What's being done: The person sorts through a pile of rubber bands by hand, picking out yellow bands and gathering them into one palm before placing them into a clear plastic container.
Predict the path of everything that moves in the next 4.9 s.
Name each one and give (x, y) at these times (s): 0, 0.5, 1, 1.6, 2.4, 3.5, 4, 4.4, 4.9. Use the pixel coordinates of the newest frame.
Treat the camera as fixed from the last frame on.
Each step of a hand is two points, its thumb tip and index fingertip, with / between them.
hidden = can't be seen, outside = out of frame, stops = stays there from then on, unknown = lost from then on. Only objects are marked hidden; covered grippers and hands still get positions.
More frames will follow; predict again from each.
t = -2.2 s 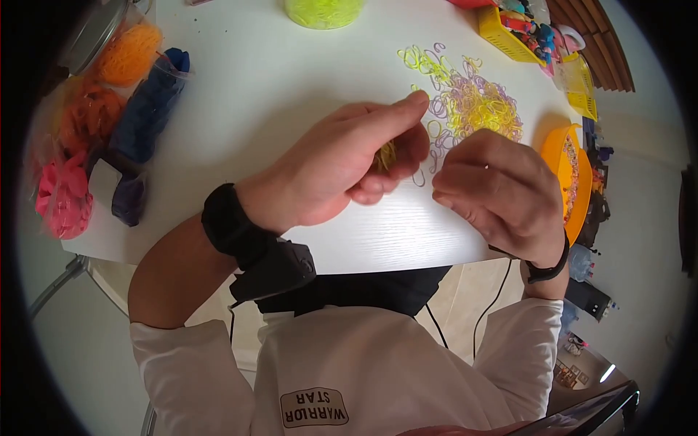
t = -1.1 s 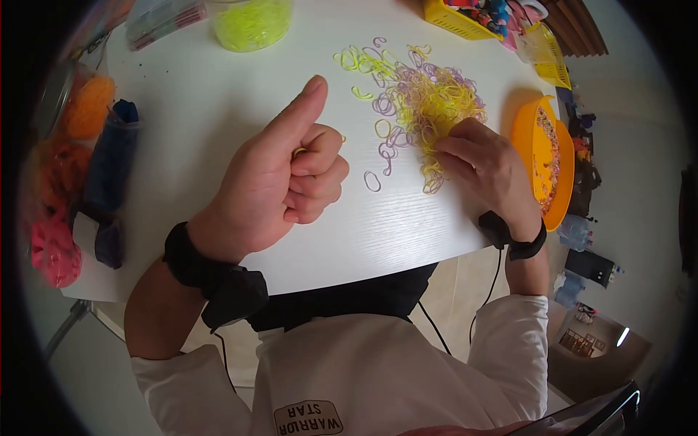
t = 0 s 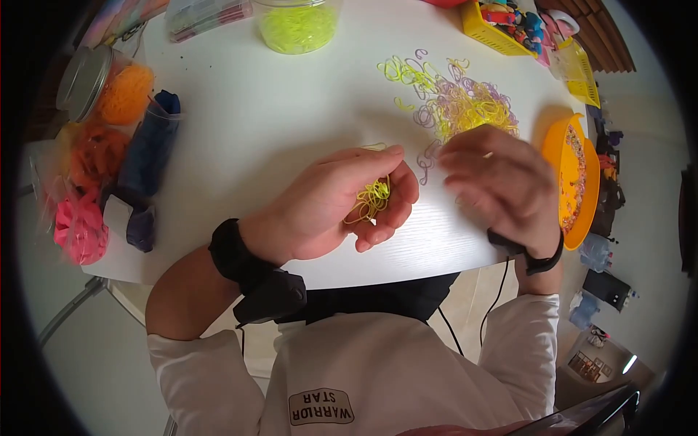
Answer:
bunch of yellow rubber bands: (373, 198) hidden hidden (356, 163) (380, 196) hidden (342, 152) hidden hidden
neon yellow rubber band: hidden hidden hidden hidden hidden hidden (480, 135) (362, 239) (362, 239)
left hand: (391, 143)/(404, 199) (350, 97)/(332, 163) (348, 104)/(337, 165) (359, 112)/(355, 174) (388, 130)/(403, 182) (337, 92)/(321, 167) (344, 99)/(327, 169) (351, 97)/(329, 167) (340, 81)/(316, 152)
right hand: (452, 180)/(449, 162) (485, 165)/(486, 157) (488, 163)/(491, 160) (503, 163)/(498, 153) (431, 193)/(436, 175) (499, 133)/(498, 125) (496, 139)/(494, 128) (493, 143)/(486, 129) (481, 158)/(480, 138)

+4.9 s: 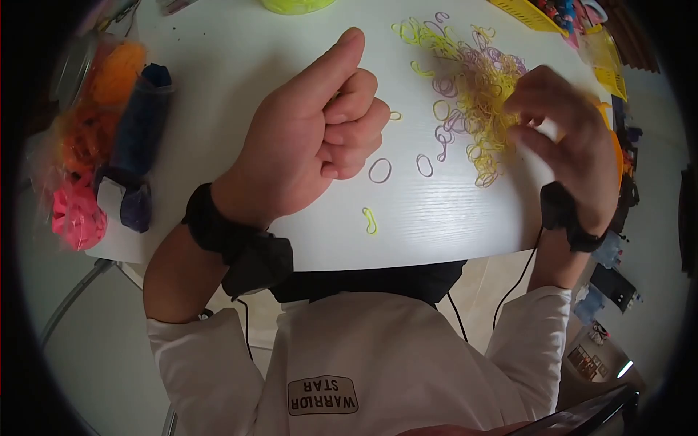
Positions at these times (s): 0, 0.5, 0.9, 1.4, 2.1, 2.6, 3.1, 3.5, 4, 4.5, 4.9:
bunch of yellow rubber bands: hidden hidden (363, 154) (342, 130) (309, 94) (344, 130) (344, 116) (343, 103) (353, 137) (344, 134) (337, 131)
left hand: (345, 36)/(315, 119) (345, 36)/(321, 115) (384, 76)/(407, 138) outside/(247, 73) (319, 18)/(317, 84) (352, 45)/(371, 115) (345, 31)/(319, 107) (364, 39)/(327, 111) (364, 48)/(376, 121) (361, 46)/(334, 124) (368, 40)/(327, 123)
right hand: (510, 136)/(510, 113) (407, 229)/(387, 215) (397, 164)/(379, 141) (424, 98)/(413, 86) (441, 74)/(443, 66) (413, 85)/(398, 69) (423, 23)/(417, 13) (432, 29)/(427, 24) (406, 109)/(381, 86) (439, 13)/(433, 5) (429, 25)/(435, 17)

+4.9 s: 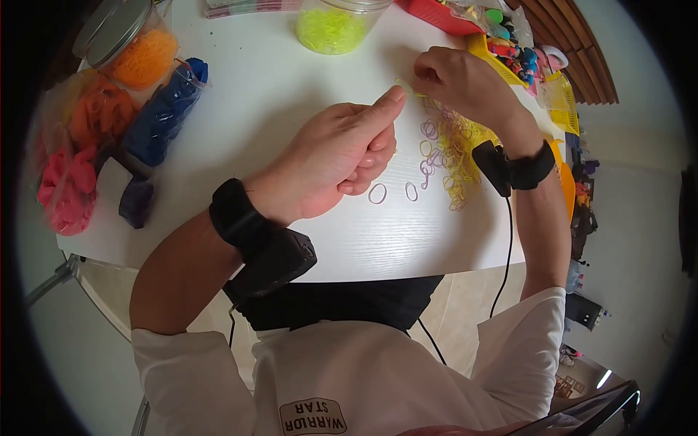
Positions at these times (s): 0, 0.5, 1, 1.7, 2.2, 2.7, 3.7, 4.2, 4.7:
small tangle of yellow rubber bands: hidden hidden hidden (434, 106) (440, 113) (443, 113) (431, 130) (456, 108) (423, 154)
left hand: (399, 90)/(360, 144) (384, 81)/(348, 138) (387, 92)/(400, 141) (391, 91)/(359, 147) (389, 91)/(365, 146) (390, 90)/(368, 146) (409, 122)/(411, 142) (410, 120)/(407, 144) (409, 116)/(407, 139)
right hand: (424, 80)/(428, 75) (436, 84)/(434, 79) (413, 121)/(398, 108) (440, 104)/(438, 94) (447, 109)/(438, 100) (452, 108)/(434, 101) (433, 128)/(419, 115) (453, 106)/(442, 101) (424, 153)/(413, 144)

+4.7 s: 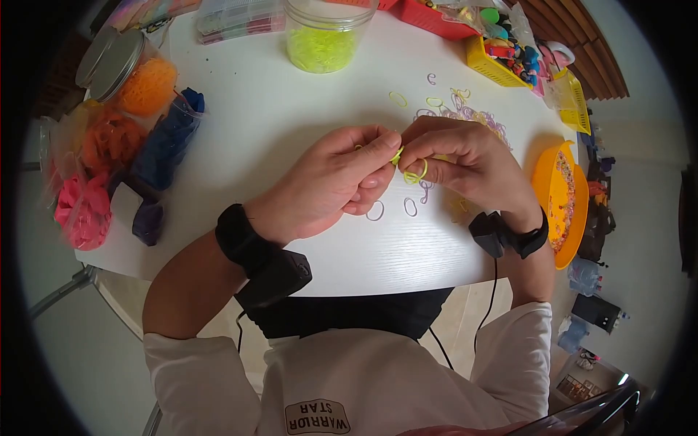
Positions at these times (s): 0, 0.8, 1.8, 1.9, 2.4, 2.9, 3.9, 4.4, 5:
bunch of yellow rubber bands: hidden (355, 169) hidden hidden (364, 190) hidden hidden (361, 165) (355, 173)
small tangle of yellow rubber bands: (413, 171) (456, 171) (430, 192) (430, 192) (439, 167) (429, 163) (429, 175) (428, 179) (434, 171)
left hand: (394, 134)/(394, 158) (376, 138)/(383, 157) (409, 145)/(395, 189) (409, 145)/(399, 185) (403, 159)/(407, 180) (415, 173)/(417, 178) (411, 180)/(410, 185) (416, 175)/(418, 166) (382, 148)/(371, 161)
right hand: (415, 170)/(403, 161) (450, 172)/(442, 163) (425, 195)/(417, 184) (423, 192)/(414, 181) (434, 166)/(424, 156) (424, 162)/(417, 155) (430, 178)/(418, 163) (427, 179)/(411, 164) (434, 172)/(420, 157)

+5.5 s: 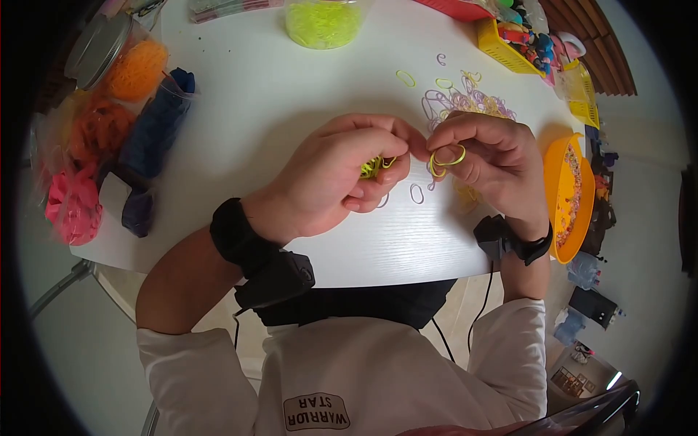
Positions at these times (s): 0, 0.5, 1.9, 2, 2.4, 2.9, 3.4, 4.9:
bunch of yellow rubber bands: (372, 168) (373, 152) (365, 166) (363, 165) (371, 174) hidden hidden (359, 148)
small tangle of yellow rubber bands: (445, 159) (447, 156) (445, 152) (445, 149) (412, 169) hidden hidden hidden
left hand: (404, 147)/(415, 156) (433, 156)/(433, 162) (388, 123)/(388, 157) (387, 107)/(377, 159) (389, 104)/(393, 170) (406, 109)/(366, 168) (376, 82)/(343, 150) (376, 85)/(363, 154)
right hand: (445, 162)/(428, 146) (439, 156)/(424, 140) (439, 156)/(423, 144) (442, 153)/(425, 141) (421, 172)/(399, 144) (444, 74)/(433, 63) (416, 85)/(426, 81) (451, 85)/(447, 75)

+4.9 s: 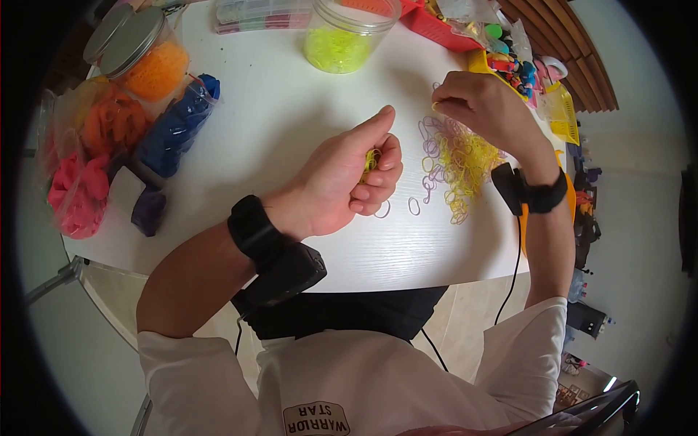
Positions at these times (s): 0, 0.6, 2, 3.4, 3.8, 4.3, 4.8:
yellow rubber band: hidden hidden hidden hidden hidden (483, 158) (469, 154)
left hand: (387, 109)/(375, 166) (394, 119)/(389, 164) (378, 129)/(363, 180) (414, 158)/(411, 187) (390, 125)/(377, 179) (411, 138)/(373, 191) (384, 116)/(367, 177)
right hand: (445, 111)/(442, 102) (443, 139)/(437, 127) (514, 154)/(512, 146) (503, 147)/(496, 134) (506, 150)/(502, 140) (487, 160)/(478, 147) (476, 156)/(469, 144)

